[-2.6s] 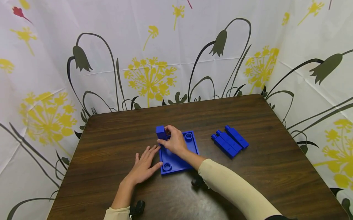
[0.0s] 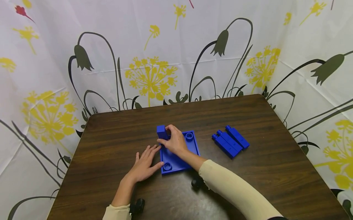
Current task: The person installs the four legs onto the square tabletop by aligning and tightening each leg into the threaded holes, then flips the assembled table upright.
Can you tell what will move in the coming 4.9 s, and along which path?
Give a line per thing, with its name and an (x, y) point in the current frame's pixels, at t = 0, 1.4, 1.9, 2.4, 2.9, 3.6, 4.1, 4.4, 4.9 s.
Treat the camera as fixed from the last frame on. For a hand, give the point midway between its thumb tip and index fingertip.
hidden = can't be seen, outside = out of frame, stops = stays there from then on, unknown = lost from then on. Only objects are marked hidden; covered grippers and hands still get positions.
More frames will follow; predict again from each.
blue square table leg: (225, 147) (225, 147) (220, 143) (221, 145) (221, 146) (222, 141) (222, 129) (223, 125) (213, 121)
right hand: (155, 135) (205, 141) (213, 146) (215, 147) (217, 149) (216, 141) (215, 127) (214, 122) (204, 116)

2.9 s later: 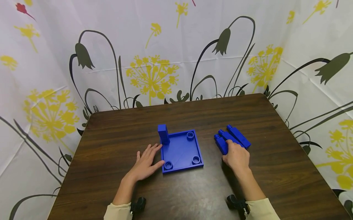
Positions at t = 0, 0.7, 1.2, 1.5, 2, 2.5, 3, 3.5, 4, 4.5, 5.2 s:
blue square table leg: (223, 145) (223, 141) (224, 128) (224, 125) (215, 120) (198, 123) (191, 126) stops
right hand: (218, 148) (217, 141) (216, 127) (216, 121) (205, 116) (188, 120) (181, 124) stops

